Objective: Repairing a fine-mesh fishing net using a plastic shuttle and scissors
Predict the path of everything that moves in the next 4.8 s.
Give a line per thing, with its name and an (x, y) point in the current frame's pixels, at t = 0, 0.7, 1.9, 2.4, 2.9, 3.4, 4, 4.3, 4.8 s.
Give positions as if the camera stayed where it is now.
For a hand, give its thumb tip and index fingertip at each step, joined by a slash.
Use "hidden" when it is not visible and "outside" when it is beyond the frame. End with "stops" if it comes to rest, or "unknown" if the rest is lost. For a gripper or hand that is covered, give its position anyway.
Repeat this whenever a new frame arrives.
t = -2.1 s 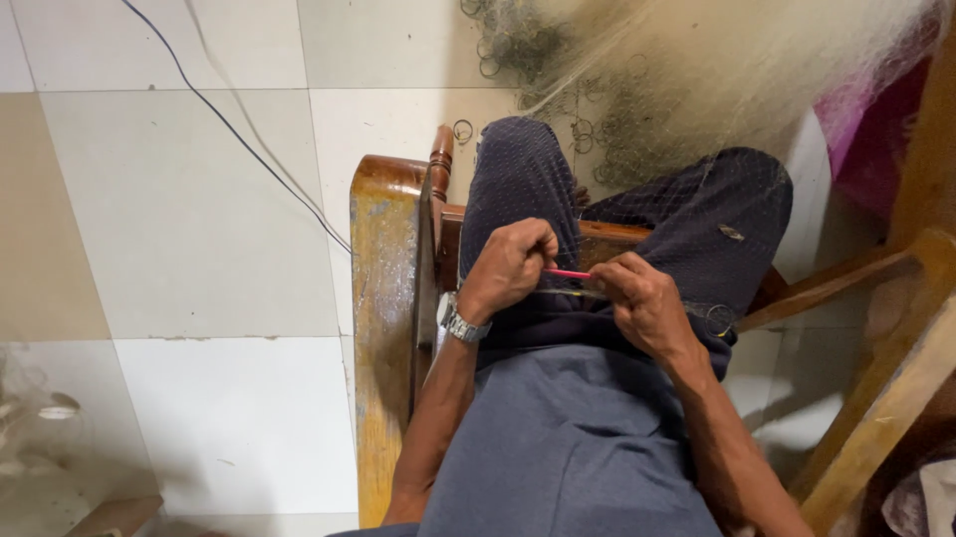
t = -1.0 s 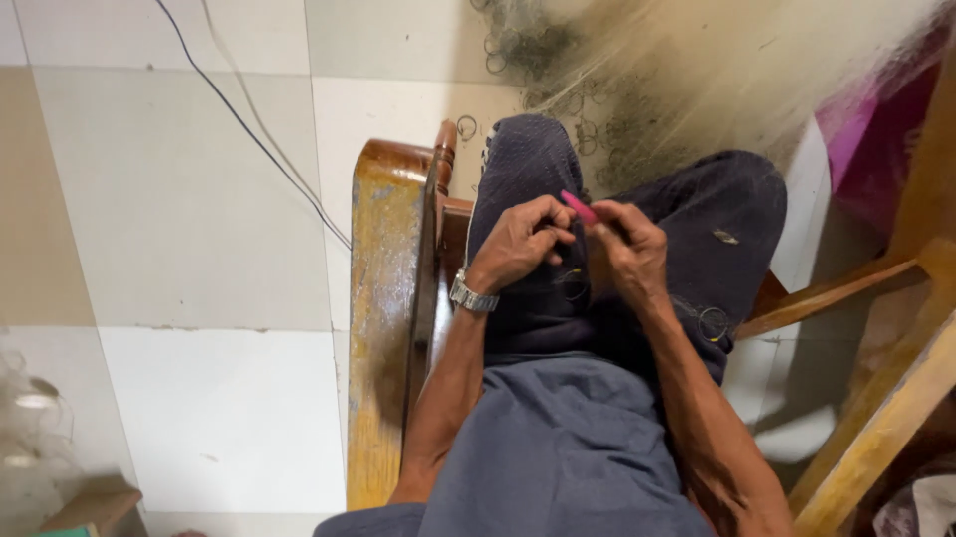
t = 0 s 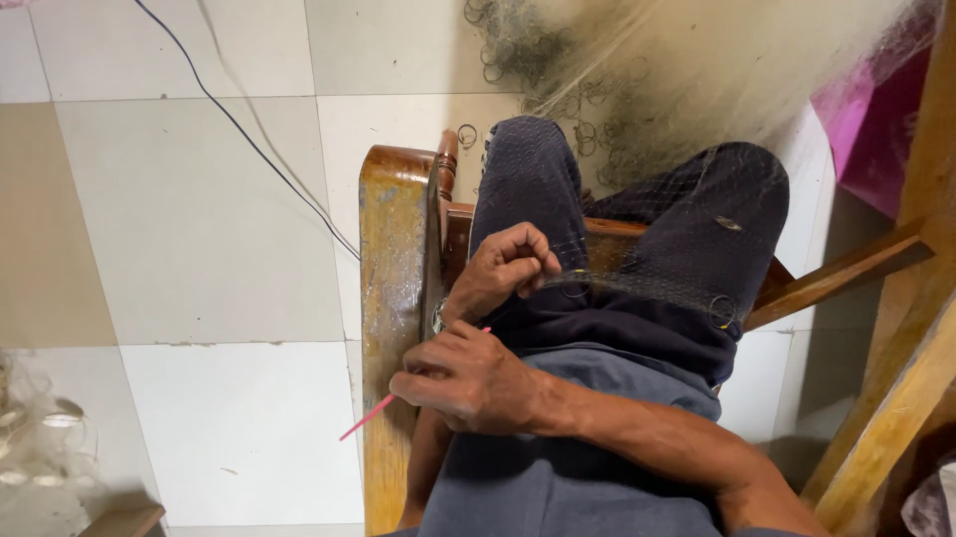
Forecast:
pink plastic netting shuttle: (388, 401) (391, 407) (327, 434) (299, 392) (345, 415) (600, 291) (592, 293) (575, 277) (549, 250)
fine-mesh fishing net: (705, 101) (704, 106) (692, 107) (680, 101) (692, 103) (706, 99) (725, 104) (730, 107) (717, 103)
left hand: (541, 261)/(546, 263) (556, 248)/(552, 244) (554, 278)/(546, 262) (563, 286)/(545, 262) (563, 280)/(544, 265) (564, 285)/(547, 259) (569, 286)/(551, 262) (573, 286)/(555, 262) (565, 290)/(560, 266)
right hand: (421, 370)/(401, 384) (408, 394)/(401, 396) (358, 397)/(343, 414) (328, 374)/(309, 383) (366, 382)/(350, 391) (623, 302)/(615, 290) (614, 303)/(606, 294) (596, 288)/(593, 279) (549, 265)/(561, 251)

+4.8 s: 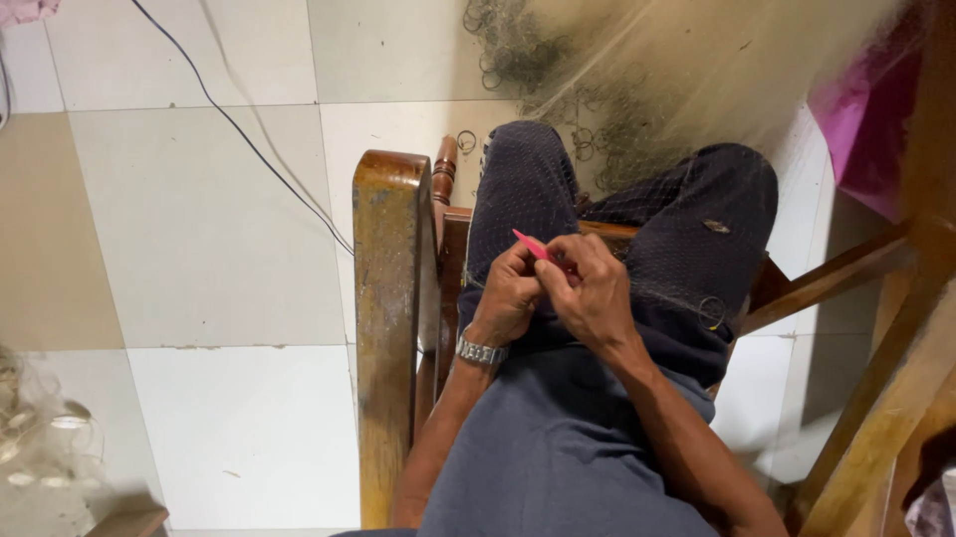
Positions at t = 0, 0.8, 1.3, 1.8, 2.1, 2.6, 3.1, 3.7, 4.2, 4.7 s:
pink plastic netting shuttle: (536, 249) (357, 482) (330, 436) (298, 356) (278, 362) (592, 289) (581, 295) (577, 290) (570, 282) (542, 264)
left hand: (554, 289)/(549, 265) (557, 286)/(536, 270) (524, 293)/(522, 276) (538, 302)/(528, 277) (550, 288)/(530, 270) (549, 281)/(533, 260) (553, 282)/(537, 260) (553, 282)/(536, 261) (556, 283)/(541, 260) (558, 292)/(554, 268)
right hand: (537, 263)/(549, 250) (385, 470)/(365, 460) (350, 448)/(338, 439) (320, 371)/(309, 374) (322, 373)/(290, 366) (613, 305)/(605, 289) (607, 309)/(595, 295) (605, 305)/(591, 291) (593, 295)/(585, 284) (537, 272)/(545, 252)

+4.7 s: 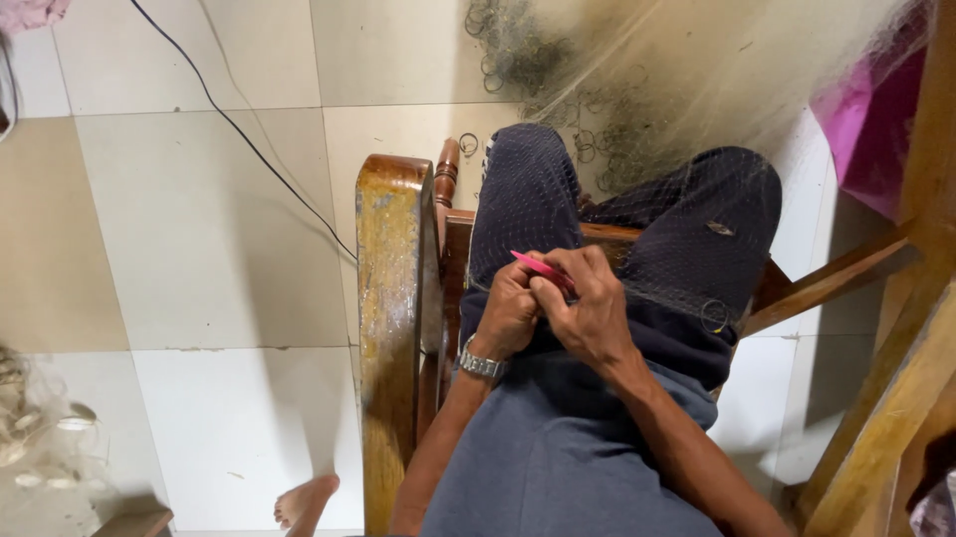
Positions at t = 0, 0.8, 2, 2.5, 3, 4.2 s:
pink plastic netting shuttle: (542, 268) (408, 457) (351, 388) (835, 125) (787, 80) (602, 66)
fine-mesh fishing net: (702, 107) (703, 102) (692, 97) (715, 69) (712, 58) (746, 59)
left hand: (559, 296)/(554, 272) (557, 287)/(543, 273) (542, 283)/(536, 268) (548, 255)/(565, 234) (561, 256)/(557, 265) (526, 232)/(523, 227)
right hand: (538, 277)/(545, 257) (421, 446)/(406, 437) (367, 396)/(351, 389) (828, 140)/(805, 139) (774, 93)/(752, 98) (608, 72)/(586, 65)

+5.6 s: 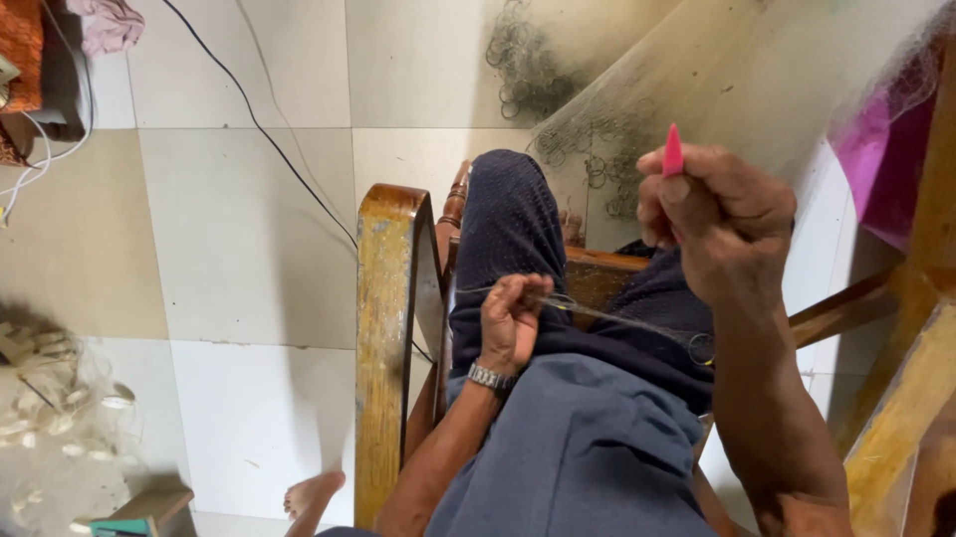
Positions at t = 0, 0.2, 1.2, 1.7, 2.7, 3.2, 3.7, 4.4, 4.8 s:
pink plastic netting shuttle: (672, 158) (667, 131) (539, 293) (518, 304) (334, 350) (314, 329) (531, 285) (543, 280) (502, 261)
fine-mesh fishing net: (724, 113) (721, 100) (658, 131) (658, 131) (660, 134) (654, 134) (654, 133) (659, 140) (657, 142)
left hand: (522, 282)/(527, 280) (524, 288)/(529, 287) (510, 288)/(514, 289) (514, 287)/(518, 290) (515, 314)/(507, 300) (519, 308)/(507, 297) (524, 304)/(511, 298) stops
right hand: (669, 176)/(646, 163) (661, 141)/(642, 136) (566, 290)/(557, 292) (534, 298)/(517, 287) (344, 347)/(334, 341) (324, 325)/(311, 319) (528, 292)/(524, 277) (554, 286)/(561, 274) (506, 263)/(509, 263)

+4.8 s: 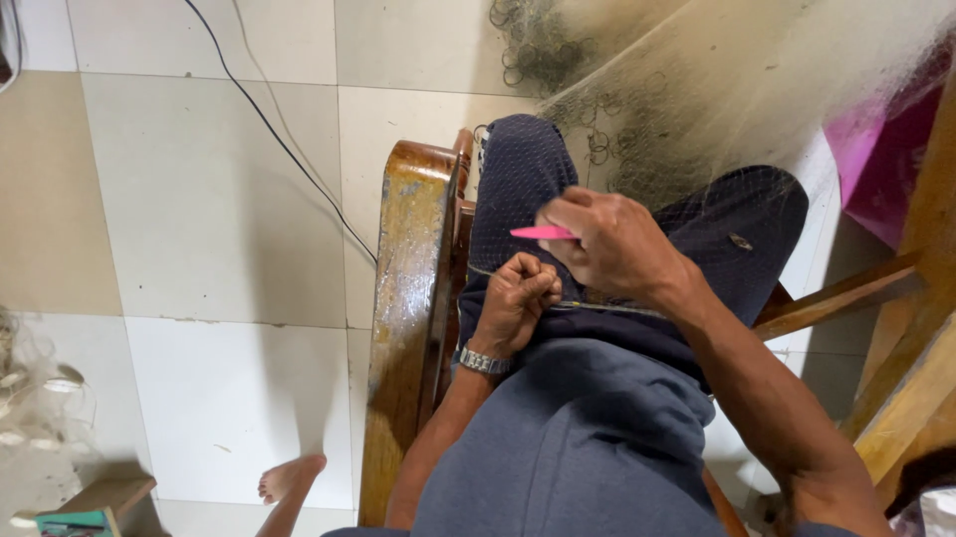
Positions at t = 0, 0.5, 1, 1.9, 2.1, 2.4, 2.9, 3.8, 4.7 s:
pink plastic netting shuttle: (548, 233) (428, 172) (424, 173) (564, 301) stops
right hand: (553, 236)/(556, 235) (441, 191)/(421, 180) (454, 207)/(430, 182) (577, 321)/(572, 314) (575, 320)/(570, 314) (577, 323)/(571, 315) (576, 324)/(571, 316) (576, 319)/(570, 315) (570, 309)/(567, 303)

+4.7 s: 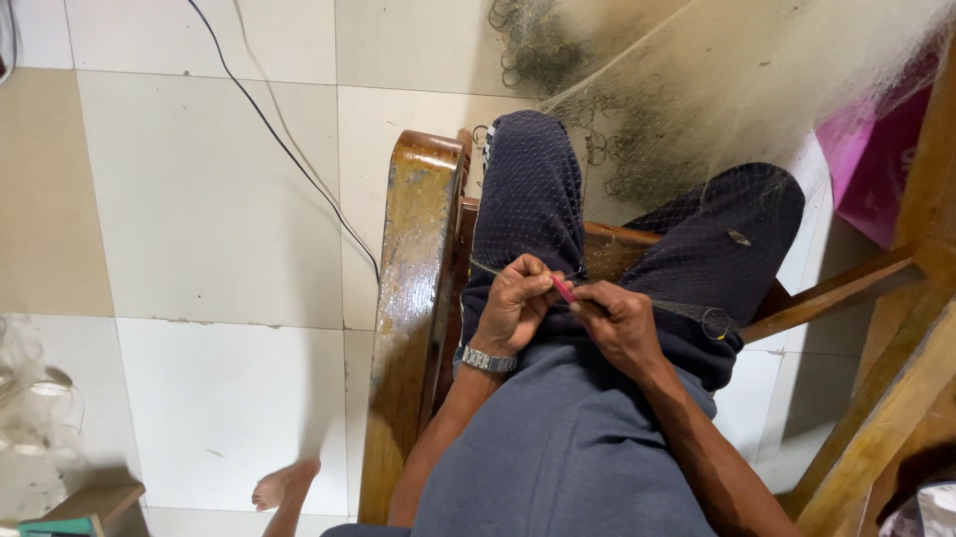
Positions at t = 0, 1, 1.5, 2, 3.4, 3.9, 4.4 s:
pink plastic netting shuttle: (569, 297) (565, 307) (549, 272) (447, 229) (336, 148) (340, 202) (361, 368)
fine-mesh fishing net: (713, 107) (686, 96) (678, 92) (682, 96) (673, 91) (688, 94) (689, 94)
left hand: (551, 280)/(538, 273) (555, 286)/(541, 276) (549, 279)/(535, 272) (547, 268)/(535, 251) (541, 286)/(524, 266) (543, 284)/(534, 269) (535, 278)/(530, 271)
right hand: (571, 304)/(567, 298) (551, 260)/(550, 261) (547, 246)/(552, 254) (460, 236)/(438, 231) (356, 164)/(335, 173) (375, 223)/(354, 210) (380, 369)/(370, 365)

